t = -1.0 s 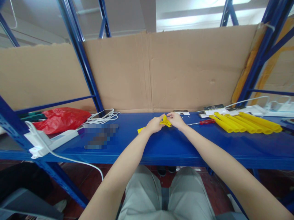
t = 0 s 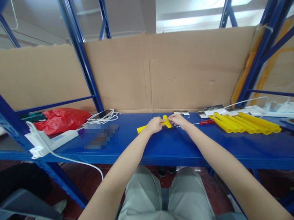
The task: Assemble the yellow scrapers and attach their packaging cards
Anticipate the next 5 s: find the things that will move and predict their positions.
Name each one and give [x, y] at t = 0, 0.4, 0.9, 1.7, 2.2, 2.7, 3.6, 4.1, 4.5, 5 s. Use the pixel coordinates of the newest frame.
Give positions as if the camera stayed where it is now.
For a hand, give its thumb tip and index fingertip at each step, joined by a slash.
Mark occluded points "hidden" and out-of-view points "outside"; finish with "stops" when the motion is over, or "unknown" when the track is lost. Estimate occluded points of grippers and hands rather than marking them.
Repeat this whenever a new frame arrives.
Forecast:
right hand: [168, 119]/[167, 119] [166, 122]/[166, 122] [185, 117]/[183, 113] [182, 120]/[181, 119] [183, 120]/[181, 120] [178, 121]/[178, 122] [170, 119]/[169, 121] [171, 119]/[169, 121] [170, 119]/[168, 118] [167, 122]/[165, 121]

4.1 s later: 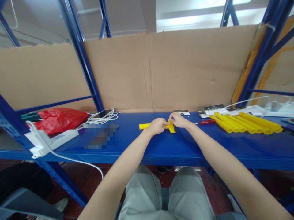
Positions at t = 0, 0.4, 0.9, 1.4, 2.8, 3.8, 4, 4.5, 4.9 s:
yellow T-shaped scraper: [169, 126] [169, 126] [166, 120] [165, 121] [152, 127] [154, 130] stops
left hand: [166, 127]/[170, 124] [166, 127]/[170, 124] [164, 122]/[167, 119] [162, 124]/[164, 117] [154, 113]/[154, 113] [163, 120]/[165, 119] stops
right hand: [171, 119]/[169, 121] [170, 119]/[168, 117] [167, 121]/[165, 121] [165, 122]/[165, 124] [190, 120]/[188, 116] [187, 121]/[183, 120] [183, 118]/[179, 117] [166, 116]/[167, 115] [166, 117]/[166, 115]

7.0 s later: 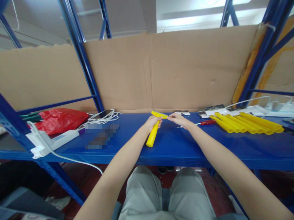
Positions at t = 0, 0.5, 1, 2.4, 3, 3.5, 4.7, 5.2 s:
yellow T-shaped scraper: [154, 130] [153, 129] [152, 128] [150, 129] [151, 129] [151, 129] [149, 130] [146, 130]
red-handled screwdriver: [202, 123] [199, 124] [191, 121] [182, 117] [182, 117] [182, 116] [181, 116] [178, 119]
left hand: [162, 118]/[162, 118] [161, 118]/[160, 118] [159, 118]/[159, 117] [156, 120]/[155, 119] [157, 120]/[156, 119] [156, 120]/[156, 119] [155, 123]/[155, 123] [152, 122]/[151, 122]
right hand: [168, 118]/[167, 120] [200, 121]/[198, 118] [193, 123]/[191, 121] [185, 119]/[183, 117] [185, 119]/[184, 117] [185, 119]/[184, 117] [184, 118]/[182, 116] [179, 121]/[179, 121]

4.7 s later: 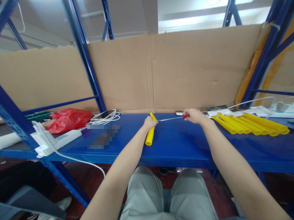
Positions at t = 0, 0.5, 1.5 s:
right hand: [186, 118]/[184, 117] [181, 122]/[181, 122] [181, 123]/[181, 120]

